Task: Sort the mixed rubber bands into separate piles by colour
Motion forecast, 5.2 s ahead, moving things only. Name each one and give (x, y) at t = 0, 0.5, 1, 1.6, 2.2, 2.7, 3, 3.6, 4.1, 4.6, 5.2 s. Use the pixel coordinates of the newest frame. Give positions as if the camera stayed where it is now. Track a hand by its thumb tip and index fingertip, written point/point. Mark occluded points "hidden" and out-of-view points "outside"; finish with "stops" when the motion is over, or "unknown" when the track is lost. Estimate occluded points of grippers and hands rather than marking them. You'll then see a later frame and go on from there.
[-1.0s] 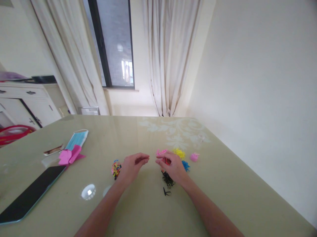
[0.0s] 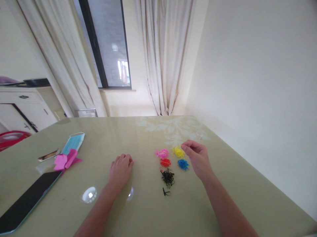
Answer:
pink rubber band: hidden (139, 156) (148, 161) (167, 152) (166, 152) hidden hidden hidden hidden hidden hidden
blue rubber band: hidden hidden hidden hidden hidden (149, 162) (154, 162) (173, 153) (182, 160) hidden hidden
blue rubber band: hidden hidden hidden hidden hidden hidden hidden hidden hidden (155, 165) (174, 154)
red rubber band: hidden hidden hidden hidden hidden hidden hidden hidden hidden (154, 168) (147, 167)
left hand: (132, 160)/(130, 163) (138, 155)/(138, 159) (147, 160)/(147, 163) (145, 160)/(145, 159) (136, 161)/(137, 164) (149, 161)/(150, 162) (154, 163)/(154, 164) (112, 161)/(115, 163) (138, 154)/(139, 155) (155, 165)/(155, 161) (148, 164)/(148, 163)
right hand: (182, 145)/(181, 148) (179, 149)/(177, 152) (156, 161)/(156, 160) (169, 153)/(168, 156) (168, 150)/(168, 152) (160, 156)/(158, 157) (154, 162)/(154, 164) (176, 150)/(175, 154) (183, 159)/(186, 164) (155, 165)/(156, 165) (174, 153)/(176, 158)

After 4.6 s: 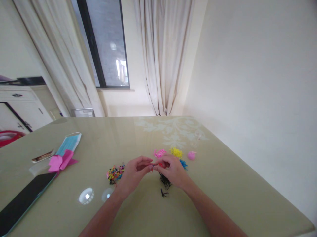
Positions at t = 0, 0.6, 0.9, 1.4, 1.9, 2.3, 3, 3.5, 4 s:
blue rubber band: (153, 166) (172, 155) (177, 159) (174, 169) (175, 169) (180, 163) hidden hidden hidden
red rubber band: (152, 169) (145, 168) (148, 166) (156, 162) (162, 159) hidden hidden hidden hidden
blue rubber band: hidden hidden hidden hidden hidden hidden hidden (143, 161) (154, 166)
left hand: (153, 166)/(153, 162) (146, 164)/(146, 164) (148, 164)/(148, 164) (156, 162)/(156, 163) (158, 157)/(161, 159) (126, 172)/(123, 163) (124, 155)/(125, 157) (142, 158)/(141, 158) (154, 167)/(153, 168)
right hand: (153, 166)/(154, 166) (173, 153)/(174, 159) (178, 157)/(178, 160) (180, 151)/(179, 153) (173, 168)/(172, 167) (180, 159)/(179, 161) (178, 149)/(176, 151) (166, 155)/(164, 157) (157, 166)/(156, 165)

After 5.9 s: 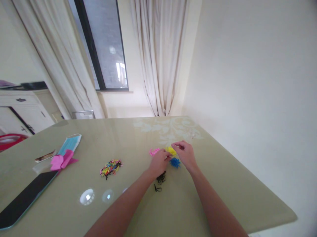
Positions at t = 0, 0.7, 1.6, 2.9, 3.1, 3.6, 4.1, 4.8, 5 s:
left hand: (170, 157)/(173, 157) (121, 158)/(122, 161) (116, 157)/(120, 157) (128, 161)/(129, 162) (130, 163)/(130, 165) (131, 165)/(133, 166) stops
right hand: (173, 144)/(172, 146) (162, 153)/(160, 155) (161, 153)/(160, 154) (173, 164)/(170, 165) (172, 160)/(169, 161) (162, 162)/(160, 162) (164, 167)/(164, 168) (164, 161)/(162, 163) (167, 168)/(163, 171)

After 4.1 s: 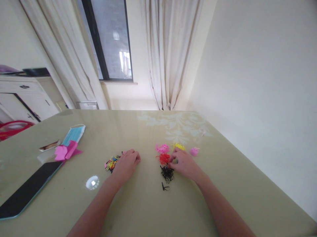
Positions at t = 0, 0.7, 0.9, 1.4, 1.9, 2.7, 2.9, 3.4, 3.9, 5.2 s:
black rubber band: hidden hidden hidden hidden hidden (165, 159) (173, 157) (165, 164) hidden hidden
black rubber band: hidden hidden hidden hidden hidden hidden hidden (131, 153) (158, 158) (164, 166)
left hand: (137, 159)/(138, 162) (138, 159)/(139, 162) (138, 159)/(139, 162) (138, 159)/(139, 163) (138, 159)/(138, 162) (147, 153)/(148, 155) (127, 154)/(130, 152) (131, 149)/(133, 151) (158, 159)/(158, 159) (132, 150)/(133, 151)
right hand: (171, 164)/(171, 165) (171, 157)/(169, 159) (174, 165)/(170, 168) (173, 166)/(168, 169) (173, 166)/(166, 169) (165, 159)/(166, 160) (173, 157)/(173, 157) (167, 165)/(166, 167) (159, 159)/(160, 161) (165, 166)/(166, 168)

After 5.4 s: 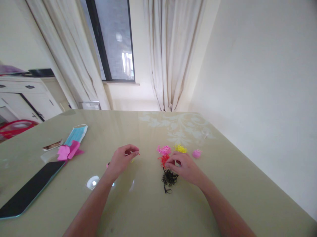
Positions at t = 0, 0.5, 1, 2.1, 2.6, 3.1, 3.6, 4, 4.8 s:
red rubber band: (139, 153) (159, 161) (181, 154) hidden hidden hidden hidden hidden hidden
yellow rubber band: hidden hidden hidden (156, 161) (159, 164) (171, 157) (185, 148) (186, 147) (187, 148)
left hand: (140, 151)/(139, 152) (159, 162)/(157, 163) (131, 158)/(132, 160) (154, 162)/(155, 163) (161, 167)/(160, 165) (130, 157)/(131, 156) (130, 157)/(130, 158) (130, 154)/(132, 157) (131, 150)/(135, 149)
right hand: (164, 165)/(165, 168) (162, 163)/(160, 162) (182, 154)/(183, 158) (162, 159)/(161, 158) (160, 163)/(160, 163) (174, 156)/(174, 156) (186, 150)/(187, 150) (188, 148)/(188, 148) (189, 148)/(189, 149)

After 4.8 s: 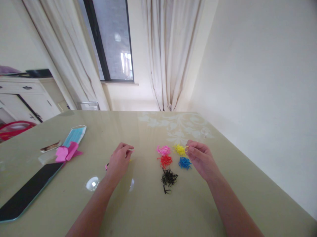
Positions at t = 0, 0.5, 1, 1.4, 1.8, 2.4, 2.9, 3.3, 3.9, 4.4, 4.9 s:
pink rubber band: (133, 149) (136, 150) (155, 161) (159, 162) (172, 151) (166, 147) hidden hidden hidden hidden hidden
pink rubber band: hidden hidden hidden hidden hidden hidden (153, 156) (162, 152) (168, 148) (168, 149) hidden
left hand: (130, 150)/(134, 150) (134, 151)/(136, 152) (156, 159)/(154, 158) (159, 163)/(157, 162) (130, 156)/(130, 154) (130, 151)/(131, 153) (152, 154)/(151, 154) (146, 153)/(146, 153) (130, 157)/(132, 159) (127, 159)/(132, 157) (136, 149)/(137, 148)
right hand: (188, 148)/(188, 149) (182, 144)/(182, 146) (164, 155)/(162, 156) (160, 160)/(160, 162) (174, 150)/(173, 153) (168, 146)/(166, 148) (157, 156)/(155, 156) (163, 152)/(163, 155) (170, 147)/(168, 149) (170, 148)/(168, 150) (167, 150)/(164, 151)

